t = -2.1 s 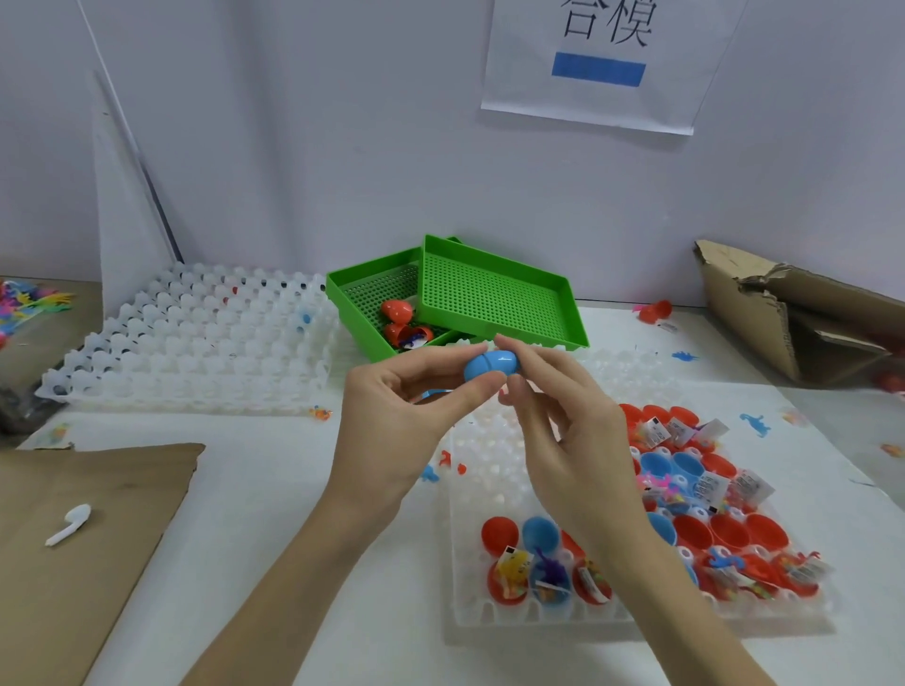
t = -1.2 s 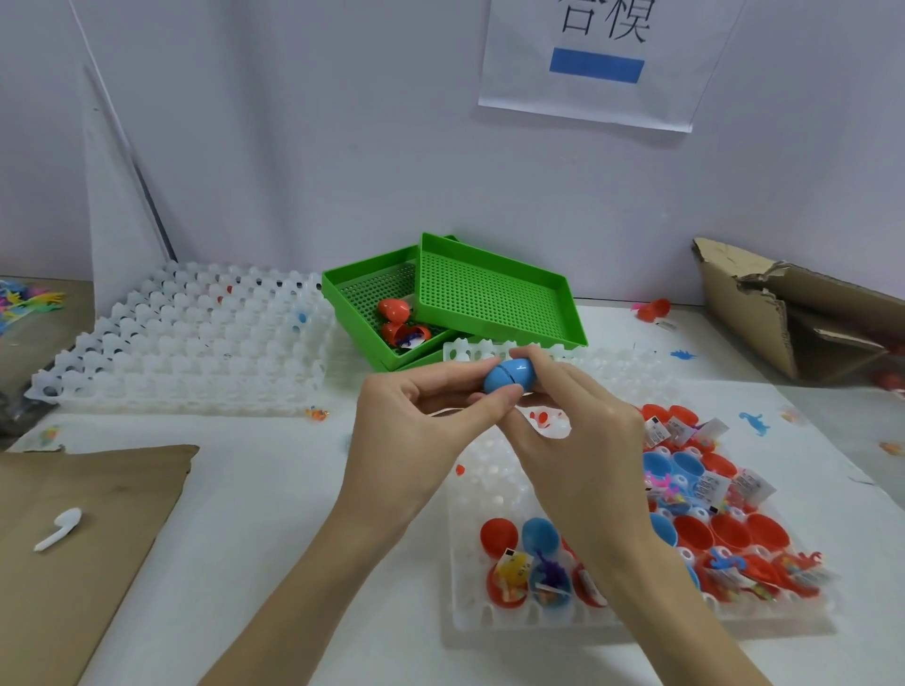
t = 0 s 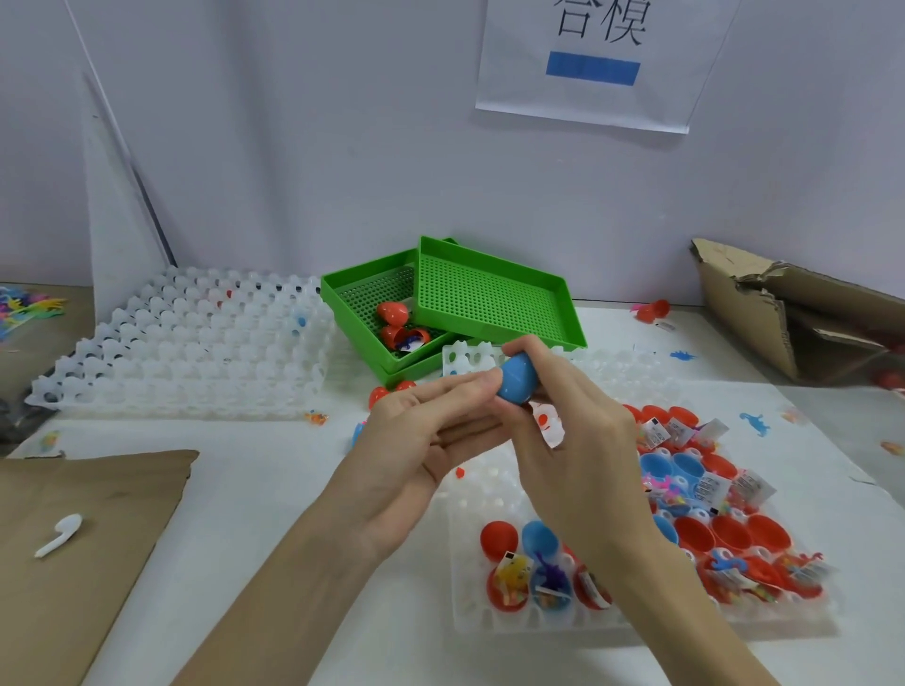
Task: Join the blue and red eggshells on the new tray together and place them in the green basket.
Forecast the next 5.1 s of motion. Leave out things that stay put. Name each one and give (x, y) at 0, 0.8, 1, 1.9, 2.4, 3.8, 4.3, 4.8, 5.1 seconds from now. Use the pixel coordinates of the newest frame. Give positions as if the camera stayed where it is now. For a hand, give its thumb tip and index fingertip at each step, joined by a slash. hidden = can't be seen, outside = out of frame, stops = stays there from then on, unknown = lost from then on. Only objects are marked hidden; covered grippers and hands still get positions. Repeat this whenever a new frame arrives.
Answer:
blue plastic eggshell: (516, 378) (491, 367) (496, 368) (499, 383) (493, 389) hidden hidden hidden hidden
blue plastic eggshell: hidden (561, 501) (561, 501) (561, 501) (561, 501) (568, 486) (533, 417) (515, 385) (512, 383)
left hand: (490, 379)/(512, 384) (482, 381)/(492, 333) (503, 405)/(503, 336) (497, 408)/(498, 350) (490, 420)/(494, 356) (475, 401)/(476, 408) (541, 448)/(528, 406) (487, 405)/(500, 381) (490, 397)/(502, 376)
right hand: (501, 395)/(511, 345) (509, 380)/(494, 362) (506, 381)/(489, 356) (517, 375)/(475, 378) (503, 379)/(474, 376) (555, 458)/(552, 452) (546, 398)/(557, 406) (529, 393)/(523, 368) (519, 388)/(514, 366)

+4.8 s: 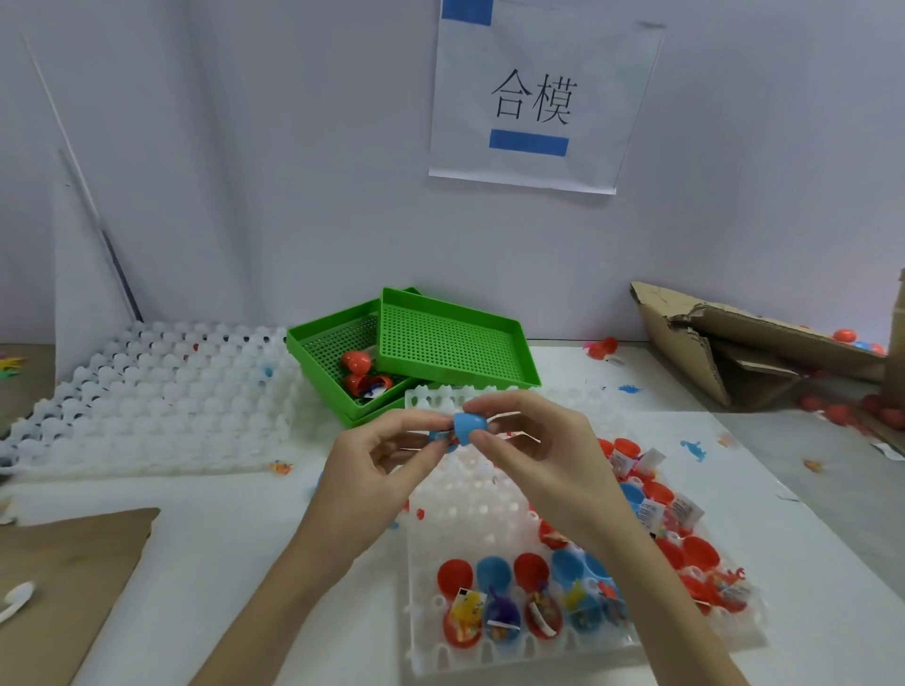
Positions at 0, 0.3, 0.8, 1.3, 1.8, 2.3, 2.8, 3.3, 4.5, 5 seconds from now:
blue plastic eggshell: (461, 429) (458, 427) (449, 423) (451, 418) (459, 431) (455, 426) (456, 436) (567, 309) hidden hidden
red plastic eggshell: (604, 448) (604, 448) (604, 448) (604, 448) (604, 448) (604, 448) (604, 448) (604, 448) (576, 438) (473, 455)
left hand: (440, 447)/(451, 424) (442, 439)/(452, 420) (441, 430)/(430, 405) (454, 439)/(441, 398) (467, 442)/(452, 426) (434, 414)/(480, 427) (461, 438)/(454, 442) (370, 391)/(408, 423) (457, 449)/(450, 446) (469, 458)/(455, 449)
right hand: (476, 434)/(470, 412) (468, 430)/(462, 410) (465, 431)/(457, 410) (472, 423)/(459, 393) (452, 452)/(455, 409) (443, 451)/(453, 388) (445, 459)/(445, 411) (569, 318)/(559, 315) (572, 414)/(570, 412) (488, 434)/(490, 448)

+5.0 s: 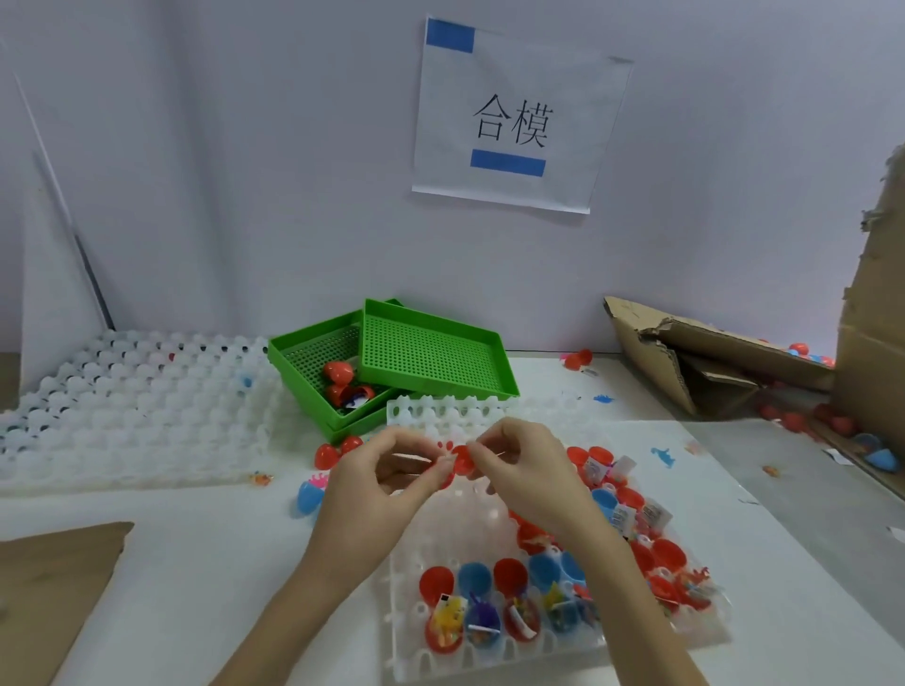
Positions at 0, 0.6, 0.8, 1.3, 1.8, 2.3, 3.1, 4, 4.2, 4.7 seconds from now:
red plastic eggshell: (455, 463) (437, 447) (442, 434) (433, 435) (431, 430) (442, 439) (427, 431) (493, 378) (603, 280) (709, 310)
left hand: (451, 466)/(437, 458) (433, 449)/(430, 437) (429, 443)/(439, 426) (420, 436)/(414, 420) (440, 450)/(425, 403) (452, 454)/(439, 424) (414, 417)/(450, 426) (378, 403)/(408, 424) (372, 405)/(413, 446) (376, 407)/(413, 451)
right hand: (469, 443)/(471, 456) (451, 446)/(439, 434) (457, 434)/(451, 413) (443, 440)/(440, 416) (452, 433)/(442, 405) (428, 459)/(437, 414) (419, 454)/(438, 398) (484, 390)/(485, 365) (604, 287)/(587, 283) (558, 393)/(549, 393)

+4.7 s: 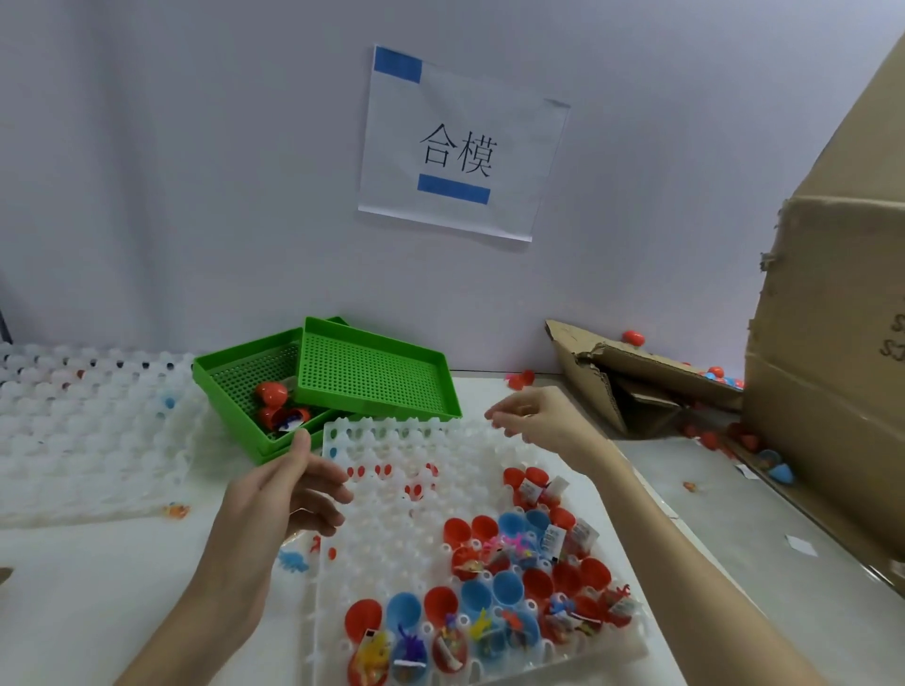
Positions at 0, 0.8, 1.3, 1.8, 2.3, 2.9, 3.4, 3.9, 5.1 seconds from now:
red plastic eggshell: (518, 485) (429, 486) (369, 480) (361, 479) (363, 466) (357, 461) (370, 473) (361, 473) (369, 463)
left hand: (304, 434)/(344, 480) (420, 537)/(393, 489) (362, 469)/(365, 466) (370, 481)/(338, 459) (370, 480)/(368, 450) (365, 475)/(352, 432) (381, 479)/(368, 466) (352, 459)/(393, 465) (355, 454)/(398, 453)
right hand: (497, 416)/(489, 415) (449, 464)/(445, 470) (399, 462)/(402, 458) (384, 475)/(372, 453) (394, 461)/(382, 442) (387, 469)/(371, 430) (368, 491)/(369, 443) (339, 492)/(360, 434) (358, 479)/(370, 420)

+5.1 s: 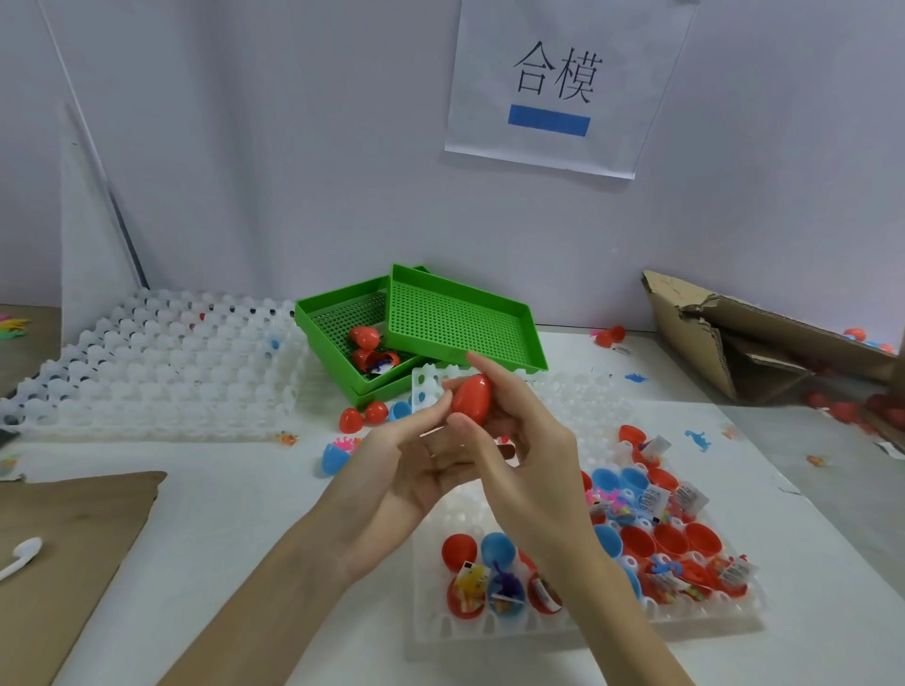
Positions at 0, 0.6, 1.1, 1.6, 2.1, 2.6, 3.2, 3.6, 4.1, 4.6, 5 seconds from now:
left hand: (453, 393)/(495, 396) (454, 391)/(496, 399) (450, 381)/(504, 407) (449, 395)/(483, 398) (449, 376)/(489, 394) (453, 393)/(483, 406) (453, 392)/(466, 405) (441, 392)/(470, 411) (469, 423)/(452, 382) (475, 429)/(448, 395) (458, 426)/(445, 410)
right hand: (456, 418)/(469, 360) (461, 417)/(465, 377) (450, 419)/(464, 377) (455, 424)/(458, 383) (454, 418)/(461, 365) (451, 430)/(454, 395) (444, 433)/(468, 363) (444, 433)/(466, 372) (485, 402)/(476, 381) (477, 407)/(466, 385) (446, 429)/(450, 415)

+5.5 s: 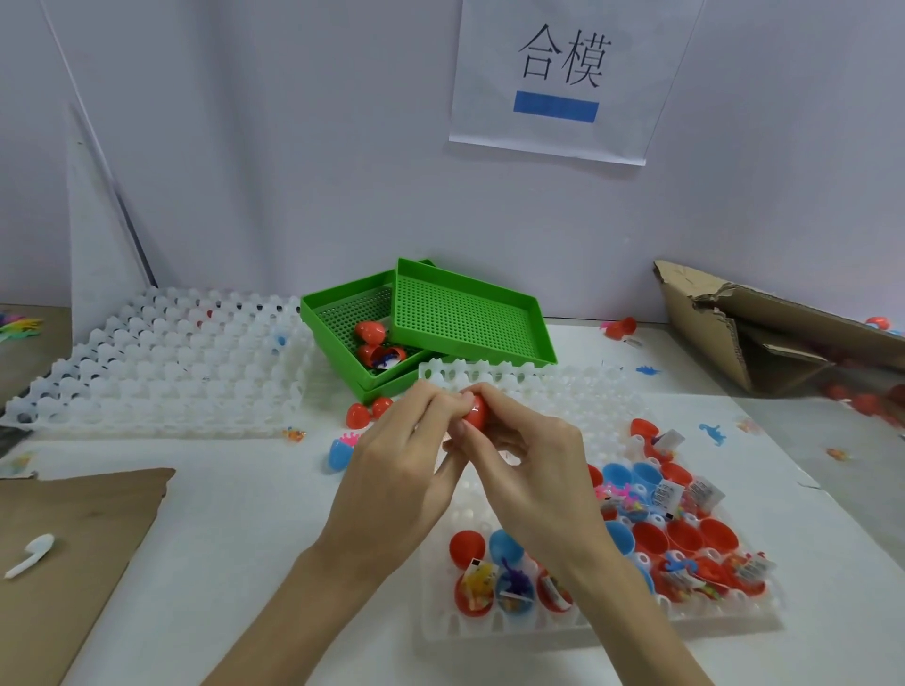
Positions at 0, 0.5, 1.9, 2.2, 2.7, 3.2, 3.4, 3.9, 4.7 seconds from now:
red plastic eggshell: (472, 412) (484, 409) (468, 407) (583, 314) (731, 278) hidden hidden hidden hidden
red plastic eggshell: hidden hidden hidden (563, 491) (563, 491) (563, 491) (563, 491) (553, 454) (487, 418)
left hand: (461, 431)/(464, 405) (477, 436)/(475, 394) (452, 396)/(463, 419) (401, 366)/(445, 406) (412, 376)/(446, 424) (434, 384)/(461, 430) (436, 388)/(461, 432) (522, 482)/(515, 438) (473, 417)/(475, 411)
right hand: (461, 422)/(454, 416) (462, 414)/(473, 388) (450, 429)/(466, 376) (587, 306)/(576, 300) (665, 285)/(653, 283) (584, 454)/(577, 454) (573, 455)/(571, 456) (556, 428)/(560, 431) (502, 413)/(497, 391)

